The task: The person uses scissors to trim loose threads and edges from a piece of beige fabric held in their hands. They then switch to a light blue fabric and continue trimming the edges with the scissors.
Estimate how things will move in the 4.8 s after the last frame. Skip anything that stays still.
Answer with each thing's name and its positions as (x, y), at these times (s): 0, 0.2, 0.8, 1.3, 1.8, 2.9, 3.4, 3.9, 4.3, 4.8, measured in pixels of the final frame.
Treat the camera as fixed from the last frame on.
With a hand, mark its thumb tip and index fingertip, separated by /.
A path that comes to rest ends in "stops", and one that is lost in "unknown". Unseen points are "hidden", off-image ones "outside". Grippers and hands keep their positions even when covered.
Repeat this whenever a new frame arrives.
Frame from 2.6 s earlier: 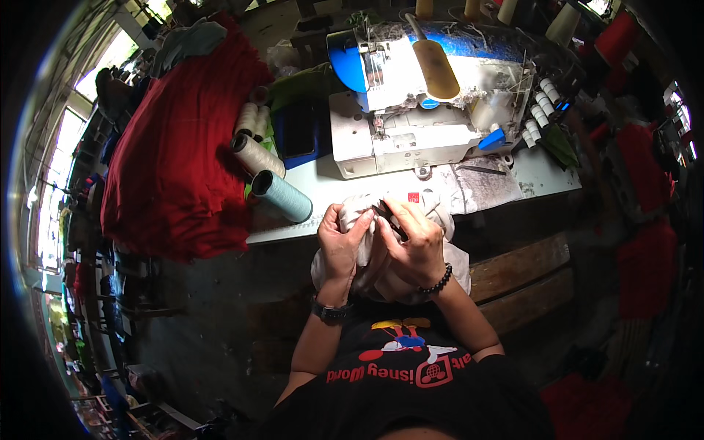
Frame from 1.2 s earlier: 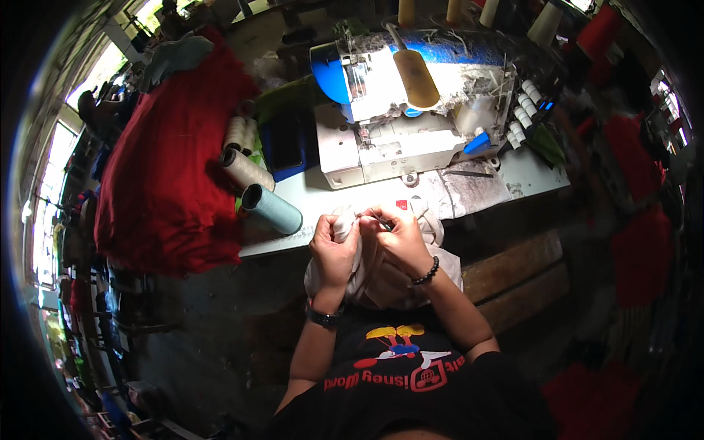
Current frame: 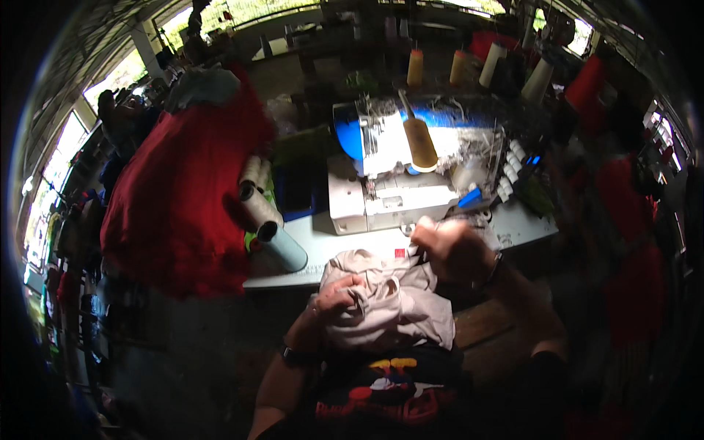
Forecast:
small black thread scissors: hidden hidden (407, 254) (388, 257) (378, 263) (379, 257) (390, 268) (383, 262) (378, 267) (411, 247)
left hand: (353, 303)/(366, 291) (336, 256)/(351, 251) (331, 245)/(335, 255) (349, 246)/(346, 242) (352, 248)/(350, 242) (361, 259)/(357, 246) (358, 259)/(351, 245) (361, 264)/(358, 248) (363, 270)/(362, 251) (366, 254)/(353, 229)
right hand: (422, 253)/(418, 245) (383, 259)/(381, 267) (393, 257)/(392, 264) (377, 261)/(382, 241) (370, 267)/(376, 247) (372, 264)/(375, 241) (373, 270)/(378, 252) (380, 259)/(381, 246) (383, 265)/(383, 254) (404, 250)/(403, 237)

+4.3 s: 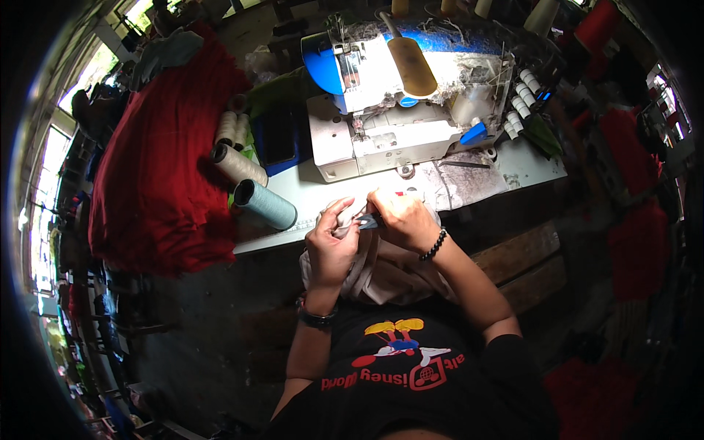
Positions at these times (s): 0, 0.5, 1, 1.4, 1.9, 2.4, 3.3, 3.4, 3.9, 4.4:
small black thread scissors: (368, 220) (404, 193) (385, 213) (382, 228) (408, 200) (390, 207) (391, 208) (395, 199) (361, 213) (361, 214)
left hand: (352, 225)/(348, 203) (353, 207)/(335, 179) (356, 211)/(330, 179) (356, 220)/(333, 179) (342, 231)/(322, 193) (336, 217)/(331, 191) (316, 205)/(308, 207) (331, 207)/(323, 207) (320, 207)/(318, 182) (325, 211)/(321, 183)
right hand: (375, 216)/(373, 205) (396, 197)/(393, 183) (375, 215)/(375, 207) (382, 233)/(369, 222) (417, 211)/(414, 198) (375, 211)/(369, 218) (367, 217)/(371, 225) (372, 204)/(378, 212) (357, 222)/(359, 195) (357, 220)/(359, 193)

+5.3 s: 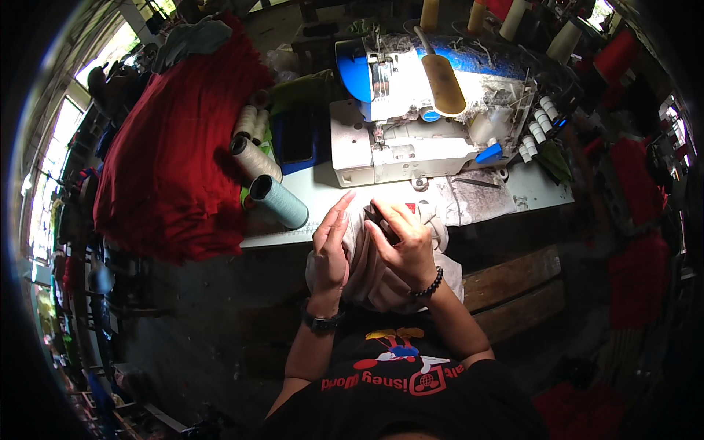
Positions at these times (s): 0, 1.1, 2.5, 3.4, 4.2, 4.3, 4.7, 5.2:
small black thread scissors: (380, 221) (383, 217) (407, 190) (425, 195) (405, 214) (402, 213) (402, 215) (423, 194)
left hand: (341, 215)/(352, 194) (342, 217)/(353, 197) (336, 203)/(348, 184) (321, 205)/(324, 186) (358, 220)/(362, 205) (354, 214)/(357, 199) (345, 211)/(342, 198) (331, 211)/(344, 202)
right hand: (374, 225)/(379, 200) (371, 226)/(372, 201) (395, 185)/(379, 184) (408, 197)/(416, 208) (387, 215)/(382, 216) (382, 217)/(376, 212) (385, 216)/(386, 200) (409, 182)/(411, 178)

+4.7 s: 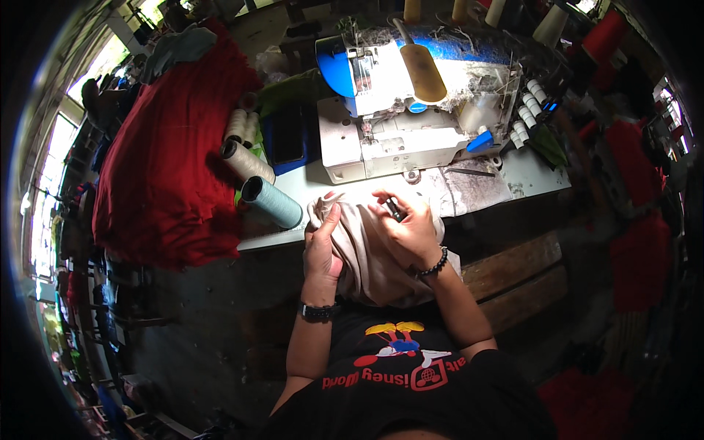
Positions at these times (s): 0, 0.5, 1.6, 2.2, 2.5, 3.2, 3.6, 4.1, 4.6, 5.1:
beige garment with red label: (374, 251) (374, 250) (375, 257) (374, 256) (374, 258) (373, 257) (377, 257) (379, 258) (379, 258) (392, 264)
small black thread scissors: (394, 209) (415, 187) (369, 218) (377, 215) (375, 214) (380, 210) (386, 213) (373, 217) (375, 219) (418, 204)
left hand: (337, 208)/(334, 195) (323, 208)/(335, 199) (313, 223)/(330, 207) (315, 223)/(333, 207) (316, 225)/(332, 209) (318, 224)/(335, 209) (329, 223)/(341, 208) (329, 219)/(343, 207) (338, 217)/(338, 204) (355, 228)/(351, 222)
right hand: (376, 210)/(377, 194) (399, 175)/(401, 171) (361, 223)/(368, 196) (366, 220)/(373, 196) (366, 223)/(373, 195) (370, 217)/(376, 190) (383, 213)/(383, 198) (377, 221)/(373, 207) (369, 224)/(371, 207) (358, 241)/(355, 217)

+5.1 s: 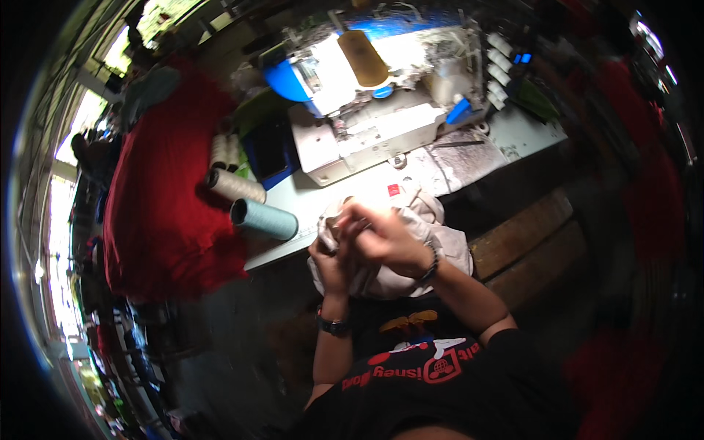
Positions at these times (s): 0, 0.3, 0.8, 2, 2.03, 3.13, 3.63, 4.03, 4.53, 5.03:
beige garment with red label: (392, 255) (395, 242) (388, 244) (383, 250) (384, 250) (382, 252) (371, 251) (370, 251) (374, 250) (381, 249)
small black thread scissors: (407, 189) (427, 177) hidden (405, 210) stops
left hand: (347, 227)/(343, 221) (333, 231)/(328, 213) (340, 252)/(341, 256) (327, 249)/(329, 238) (332, 246)/(333, 235) (373, 220)/(371, 218) (286, 297)/(290, 296) (246, 400)/(244, 401) (269, 305)/(265, 305) (360, 242)/(355, 234)
right hand: (348, 241)/(341, 218) (433, 187)/(429, 176) (542, 184)/(543, 177) (412, 214)/(404, 203) stops

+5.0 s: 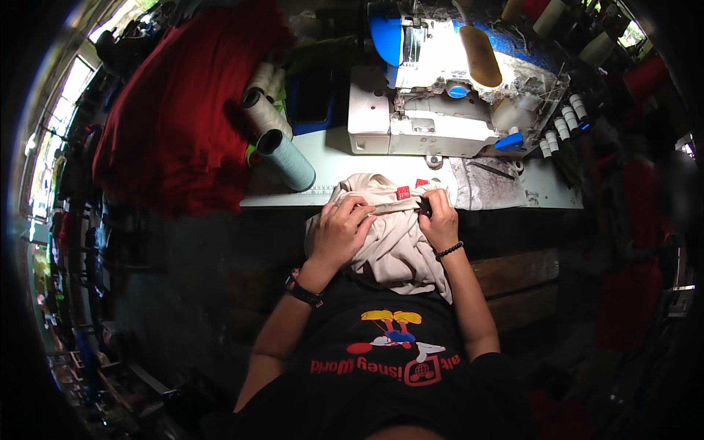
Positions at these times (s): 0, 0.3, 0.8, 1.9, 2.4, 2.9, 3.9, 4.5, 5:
beige garment with red label: (387, 235) (391, 236) (389, 239) (376, 232) (379, 233) (377, 231) (374, 232) (374, 220) (373, 231)
left hand: (372, 221)/(370, 212) (388, 210)/(384, 203) (368, 196)/(367, 194) unknown

